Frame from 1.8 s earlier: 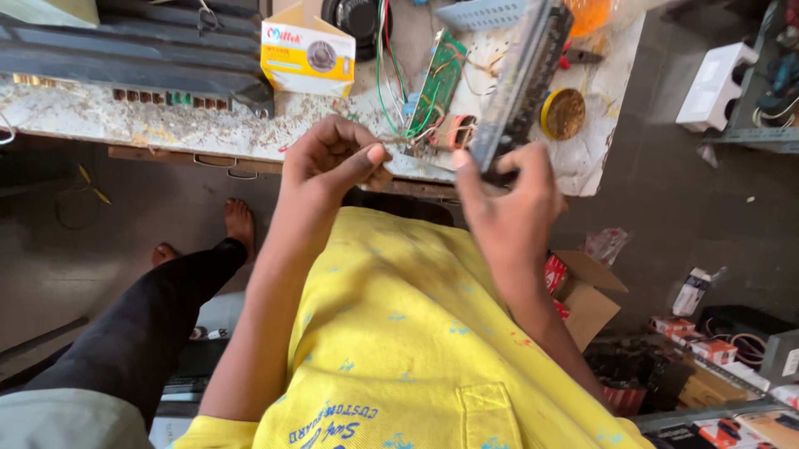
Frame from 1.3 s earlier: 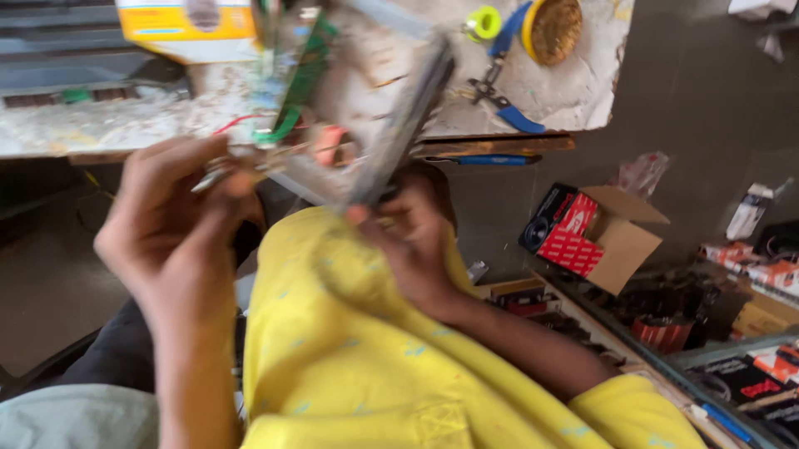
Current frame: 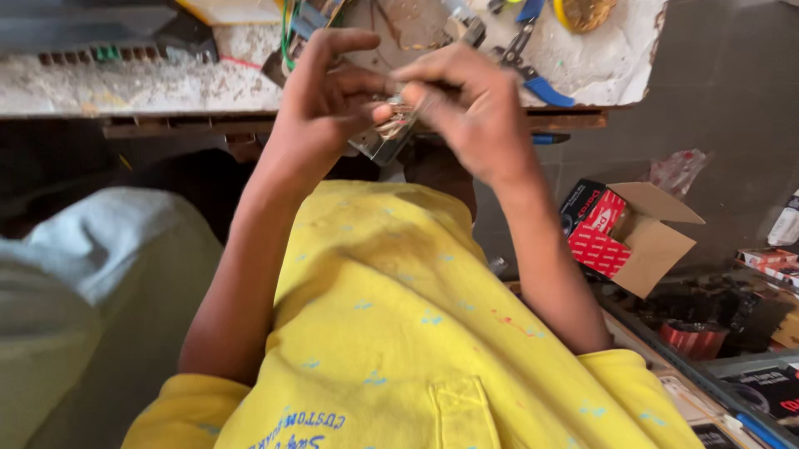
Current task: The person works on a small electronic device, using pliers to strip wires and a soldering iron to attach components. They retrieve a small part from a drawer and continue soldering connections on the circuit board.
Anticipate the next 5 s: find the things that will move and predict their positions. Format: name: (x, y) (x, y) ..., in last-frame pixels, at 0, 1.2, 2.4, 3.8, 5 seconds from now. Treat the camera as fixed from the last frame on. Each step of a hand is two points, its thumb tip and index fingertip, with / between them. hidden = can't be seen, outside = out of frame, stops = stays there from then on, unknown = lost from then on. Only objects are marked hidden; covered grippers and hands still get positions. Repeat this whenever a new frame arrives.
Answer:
small metal potentiometer with wires: (397, 106) (427, 98) (429, 49) (422, 77) (415, 60)
blue soldering iron: (544, 138) (544, 138) (544, 138) (602, 165) (574, 145)
left hand: (388, 113)/(372, 48) (413, 125)/(407, 112) (408, 76)/(406, 65) (418, 113)/(413, 101) (400, 84)/(398, 74)
right hand: (408, 93)/(404, 73) (444, 89)/(450, 89) (526, 93)/(519, 93) (650, 171)/(663, 169) (622, 162)/(637, 158)

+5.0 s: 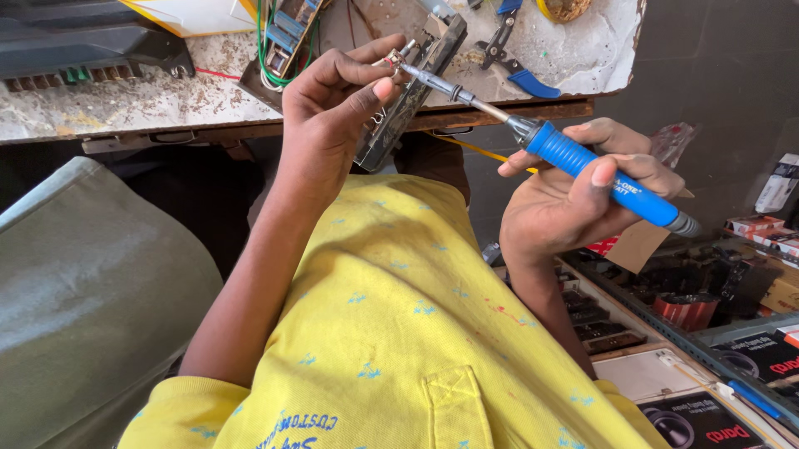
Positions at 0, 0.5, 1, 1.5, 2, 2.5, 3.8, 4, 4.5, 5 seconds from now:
blue soldering iron: (559, 147) (581, 154) (556, 149) (551, 157) (556, 150) (552, 144) (555, 138) (554, 138) (553, 135) (552, 129)
left hand: (383, 88)/(380, 78) (379, 79)/(377, 73) (388, 80)/(384, 74) (390, 82)/(385, 74) (395, 89)/(380, 76) (397, 99)/(384, 86) (388, 88)/(370, 70) (386, 84)/(375, 61) (386, 73)/(387, 55) (383, 73)/(382, 64)
right hand: (607, 161)/(622, 154) (632, 173)/(656, 162) (597, 165)/(619, 156) (583, 168)/(610, 161) (592, 160)/(614, 152) (591, 150)/(613, 150) (598, 146)/(613, 146) (600, 146)/(612, 146) (597, 145)/(610, 143) (604, 135)/(614, 136)

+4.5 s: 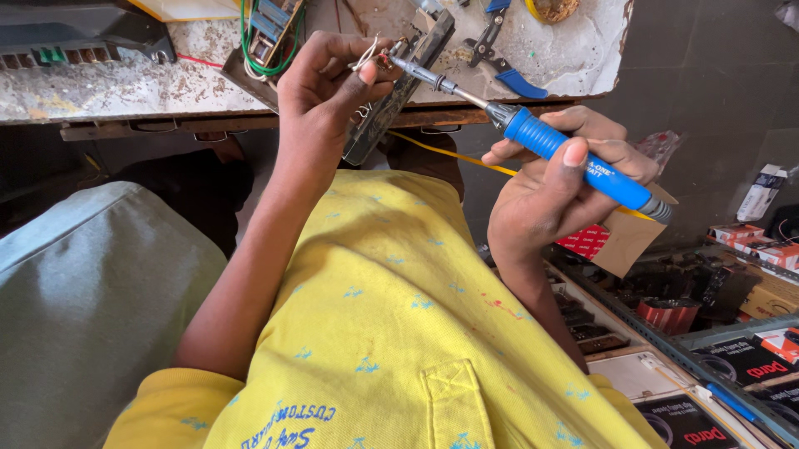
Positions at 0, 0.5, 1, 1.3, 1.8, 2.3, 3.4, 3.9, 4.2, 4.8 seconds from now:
small metal potentiometer with wires: (387, 55) (384, 58) (382, 63) (380, 65) (360, 71) (358, 85) (380, 82) (382, 79) (382, 80) (395, 77)
blue soldering iron: (534, 131) (535, 126) (536, 124) (535, 125) (540, 84) (542, 70) outside outside outside outside
left hand: (373, 67)/(374, 50) (370, 68)/(369, 58) (368, 73)/(360, 73) (370, 67)/(364, 61) (340, 75)/(339, 62) (335, 82)/(337, 78) (349, 111)/(352, 81) (368, 102)/(369, 59) (367, 86)/(359, 78) (378, 94)/(368, 90)
right hand: (578, 144)/(591, 143) (585, 134)/(595, 136) (578, 130)/(593, 128) (577, 126)/(595, 128) (583, 77)/(592, 81) (588, 55)/(598, 59) (399, 86)/(398, 66) (399, 79)/(399, 56) (397, 77)/(400, 55) (409, 67)/(413, 50)

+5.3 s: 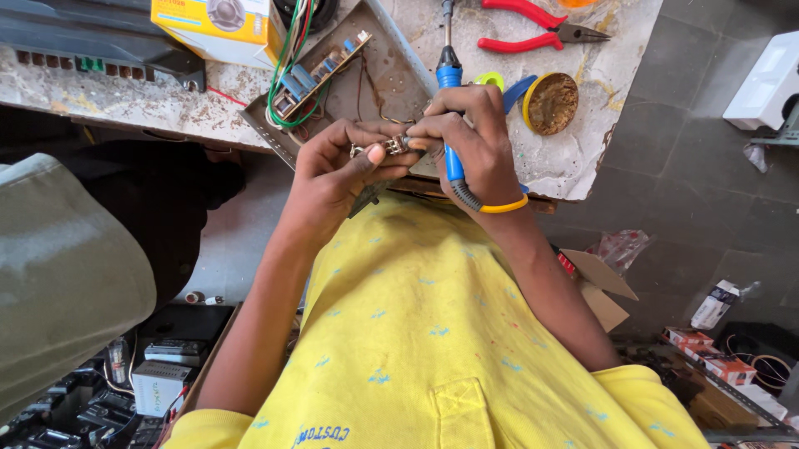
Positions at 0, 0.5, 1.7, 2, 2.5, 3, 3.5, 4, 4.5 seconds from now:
blue soldering iron: (449, 82) (566, 227) (506, 242) (518, 221) (529, 213) (536, 206) (532, 208) stops
left hand: (377, 148)/(385, 145) (378, 150)/(380, 141) (388, 149)/(389, 141) (387, 146)/(388, 137) (389, 149)/(386, 136) (392, 153)/(388, 140) (392, 155)/(385, 141) (388, 150)/(388, 139) (387, 150)/(389, 143)
right hand: (414, 138)/(418, 126) (596, 225)/(585, 231) (533, 272)/(542, 254) (550, 252)/(556, 238) (564, 243)/(565, 228) (577, 229)/(575, 216) (568, 235)/(571, 223) stops

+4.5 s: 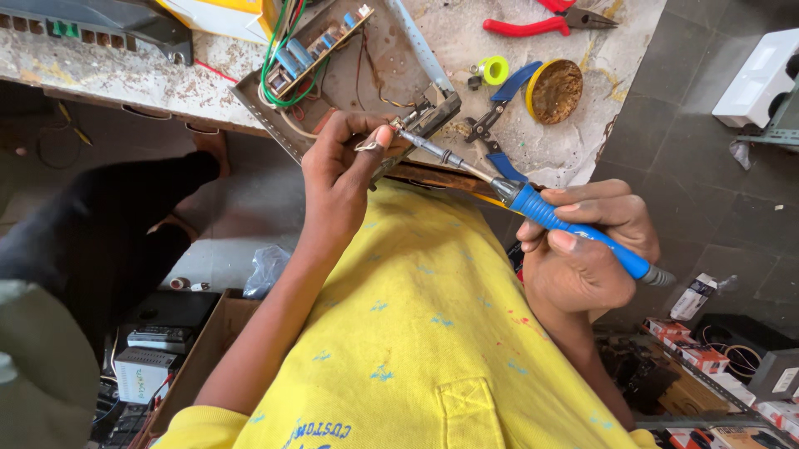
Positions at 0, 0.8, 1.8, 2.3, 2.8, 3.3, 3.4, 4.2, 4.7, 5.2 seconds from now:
small metal potentiometer with wires: (399, 126) (397, 137) (395, 148) (391, 150) (391, 142) (391, 141) (391, 144) (395, 154) stops
blue soldering iron: (532, 203) (525, 205) (449, 95) (445, 97) (500, 118) (551, 209) (546, 212) (529, 198) (530, 194) (544, 179)
left hand: (385, 134)/(387, 126) (385, 139)/(382, 130) (379, 144)/(383, 131) (372, 149)/(368, 142) (378, 145)/(376, 134) (381, 134)/(381, 133) (380, 135)/(382, 135) (388, 145)/(390, 138) (387, 146)/(389, 136) (378, 151)/(386, 138)
right hand: (569, 232)/(570, 221) (558, 228)/(558, 217) (426, 148)/(412, 134) (421, 155)/(411, 140) (473, 147)/(480, 134) (604, 215)/(571, 219) (600, 217)/(567, 222) (574, 201)/(547, 206) (572, 196)/(544, 202) (575, 172)/(549, 177)

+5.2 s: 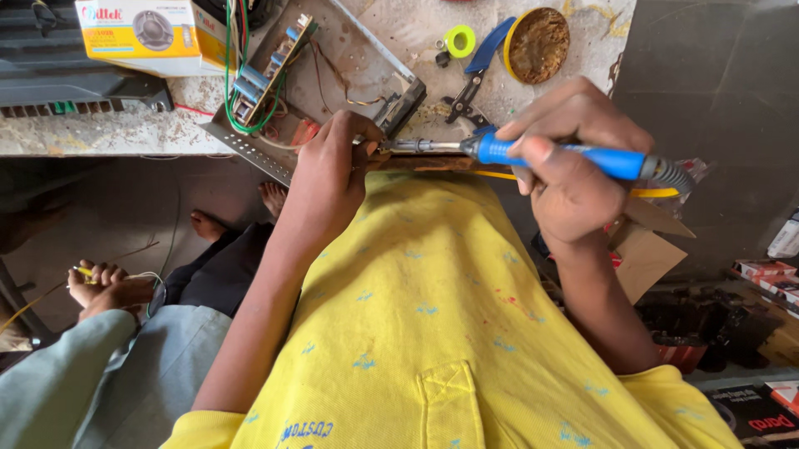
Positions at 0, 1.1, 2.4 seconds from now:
small metal potentiometer with wires: (378, 148) (380, 147) (378, 125)
blue soldering iron: (518, 151) (524, 127) (428, 63)
right hand: (546, 138)/(527, 146) (506, 156)/(514, 158) (409, 120)/(396, 109)

